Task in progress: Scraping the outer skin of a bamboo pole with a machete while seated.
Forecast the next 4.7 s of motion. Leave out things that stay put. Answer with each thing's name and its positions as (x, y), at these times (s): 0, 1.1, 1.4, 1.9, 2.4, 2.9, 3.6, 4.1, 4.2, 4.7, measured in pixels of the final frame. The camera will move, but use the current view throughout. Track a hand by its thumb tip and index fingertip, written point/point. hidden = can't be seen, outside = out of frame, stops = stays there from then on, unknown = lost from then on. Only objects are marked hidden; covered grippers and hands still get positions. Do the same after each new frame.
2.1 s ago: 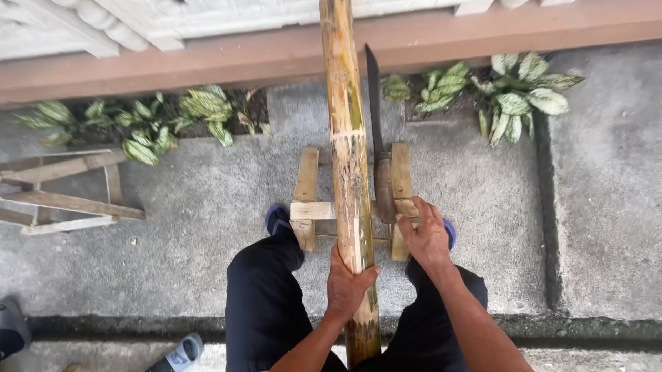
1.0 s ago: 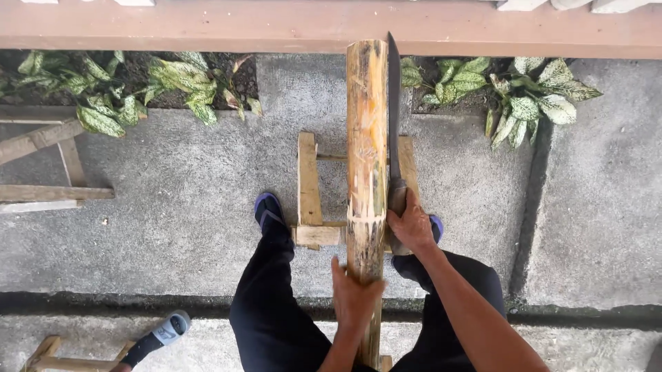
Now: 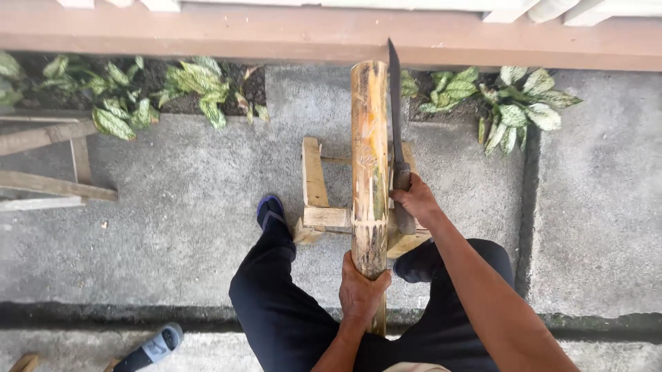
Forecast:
bamboo pole: (369, 207) (363, 221) (356, 212) stops
machete with wooden handle: (398, 139) (411, 222) (370, 212) (360, 227) (335, 153) (328, 77) (332, 72) (332, 71) (331, 73) (330, 100)
left hand: (389, 273)/(355, 251) (383, 290)/(344, 268) (421, 308)/(408, 288) (331, 284)/(318, 261) (308, 165)/(297, 175) (315, 84)/(290, 90) (317, 78)/(294, 84) (325, 78)/(294, 85) (325, 79)/(294, 86) (322, 109)/(293, 118)
right hand: (391, 194)/(404, 183) (417, 295)/(429, 262) (391, 315)/(411, 266) (434, 202)/(445, 147) (415, 146)/(419, 143) (407, 78)/(421, 66) (403, 70)/(415, 57) (402, 71)/(414, 52) (401, 74)/(417, 61) (399, 100)/(418, 94)

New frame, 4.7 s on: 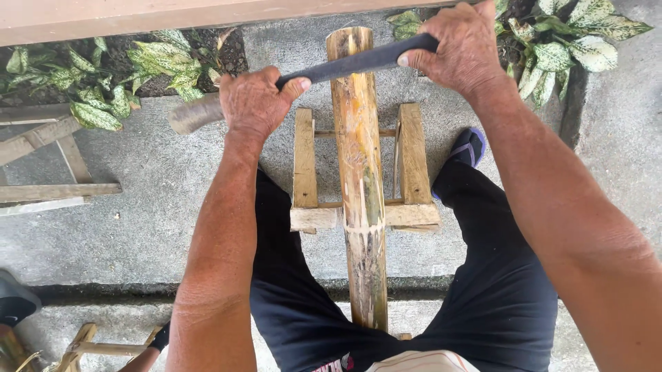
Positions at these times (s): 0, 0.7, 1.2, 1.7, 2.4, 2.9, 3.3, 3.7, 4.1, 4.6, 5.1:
machete with wooden handle: (319, 73) (331, 216) (313, 49) (323, 119) (320, 75) (324, 125) (330, 211) (317, 64) (332, 213) (315, 58) (335, 201)
left hand: (310, 87)/(279, 99) (322, 228)/(293, 229) (309, 62)/(278, 83) (313, 133)/(279, 146) (308, 85)/(281, 107) (315, 136)/(283, 155) (322, 215)/(292, 225) (308, 78)/(278, 93) (318, 224)/(293, 231) (304, 67)/(277, 89) (328, 212)/(300, 219)
right hand: (402, 66)/(425, 55) (403, 212)/(420, 190) (403, 41)/(415, 33) (398, 107)/(424, 101) (401, 63)/(424, 47) (399, 112)/(429, 105) (405, 199)/(425, 183) (400, 58)/(419, 43) (401, 206)/(423, 193) (399, 51)/(425, 48) (411, 200)/(427, 185)

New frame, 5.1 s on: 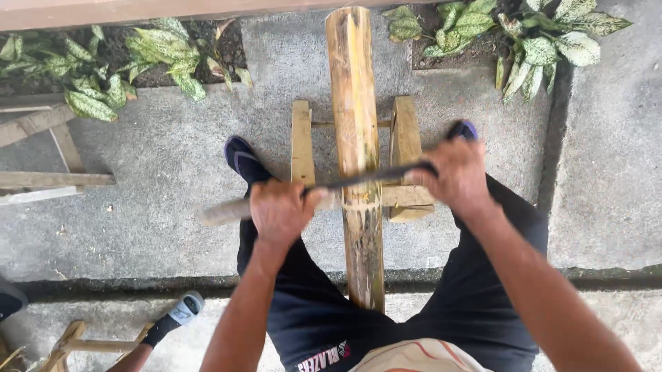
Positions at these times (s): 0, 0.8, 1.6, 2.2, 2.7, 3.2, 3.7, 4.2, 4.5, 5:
machete with wooden handle: (333, 185) (326, 199) (315, 38) (328, 111) (333, 173) (308, 69) (324, 210) (326, 117) (322, 41) (325, 130)
left hand: (327, 194)/(299, 203) (320, 212)/(292, 213) (309, 47)/(277, 70) (325, 115)/(292, 136) (328, 180)/(298, 196) (306, 74)/(274, 94) (325, 216)/(296, 224) (321, 125)/(296, 144) (318, 46)/(290, 64) (323, 139)/(294, 155)
right hand: (406, 182)/(421, 168) (399, 198)/(412, 179) (391, 30)/(405, 25) (402, 101)/(420, 92) (404, 164)/(415, 155) (385, 55)/(404, 50) (400, 191)/(412, 172) (396, 104)/(414, 91) (390, 29)/(411, 1) (393, 117)/(413, 99)

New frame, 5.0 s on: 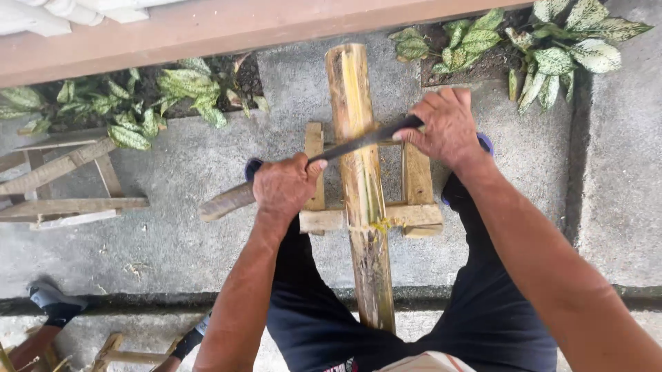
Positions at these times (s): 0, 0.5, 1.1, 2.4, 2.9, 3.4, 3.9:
machete with wooden handle: (329, 154) (329, 148) (327, 180) (321, 133) (328, 148) (297, 160) (308, 105)
left hand: (327, 163)/(301, 178) (322, 155)/(301, 170) (322, 180)/(301, 193) (322, 140)/(299, 153) (317, 157)/(300, 171) (294, 169)/(273, 182) (292, 118)/(271, 136)
right hand: (394, 140)/(414, 119) (389, 136)/(414, 127) (396, 163)/(415, 149) (389, 117)/(413, 101) (390, 138)/(415, 127) (359, 145)/(379, 128) (375, 81)/(399, 68)

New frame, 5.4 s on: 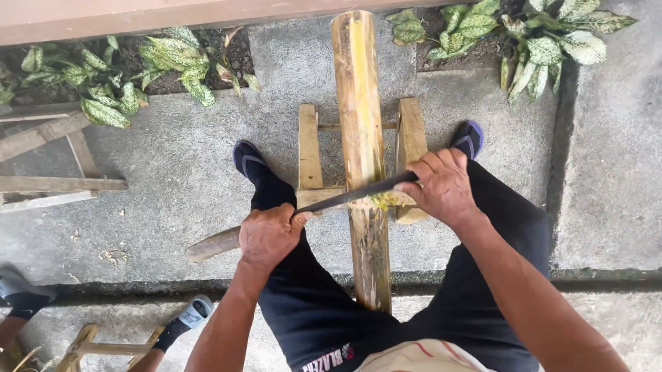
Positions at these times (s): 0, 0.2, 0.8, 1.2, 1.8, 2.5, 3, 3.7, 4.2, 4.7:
machete with wooden handle: (321, 206) (313, 183) (311, 191) (309, 207) (310, 219) (314, 177) (315, 182) (328, 209) (323, 230) (328, 202)
left hand: (311, 215)/(286, 224) (306, 199)/(283, 207) (306, 199)/(285, 205) (309, 213)/(287, 219) (312, 224)/(290, 227) (313, 186)/(294, 191) (316, 192)/(296, 195) (322, 217)/(298, 221) (315, 234)/(299, 231) (319, 213)/(300, 213)
right hand: (396, 190)/(411, 170) (391, 171)/(405, 155) (391, 177)/(402, 158) (394, 194)/(411, 179) (398, 212)/(413, 196) (400, 164)/(416, 148) (400, 164)/(416, 149) (410, 201)/(426, 180) (402, 228)/(421, 211) (404, 192)/(423, 177)

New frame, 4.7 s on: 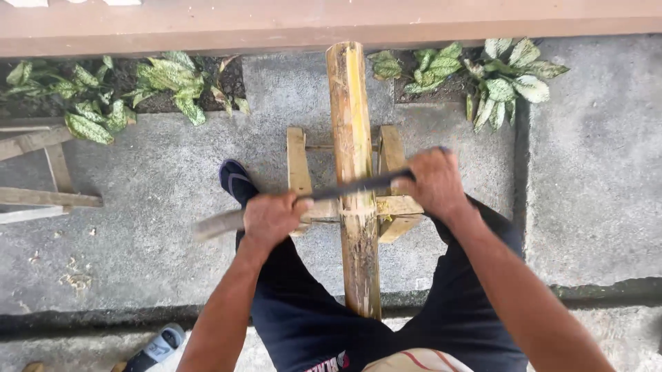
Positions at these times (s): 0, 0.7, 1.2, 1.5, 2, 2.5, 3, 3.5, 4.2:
machete with wooden handle: (321, 194) (328, 178) (321, 53) (322, 61) (324, 137) (319, 177) (315, 39) (319, 184) (312, 85)
left hand: (312, 202)/(293, 205) (315, 190)/(298, 197) (316, 61)/(292, 74) (318, 69)/(298, 86) (320, 147)/(298, 157) (316, 184)/(294, 192) (312, 49)/(287, 61) (315, 185)/(288, 198) (305, 91)/(282, 104)
right hand: (392, 186)/(409, 174) (395, 167)/(412, 154) (394, 34)/(411, 14) (400, 46)/(418, 35) (393, 124)/(412, 110) (394, 172)/(409, 165) (391, 27)/(408, 9) (393, 170)/(408, 162) (382, 67)/(401, 54)

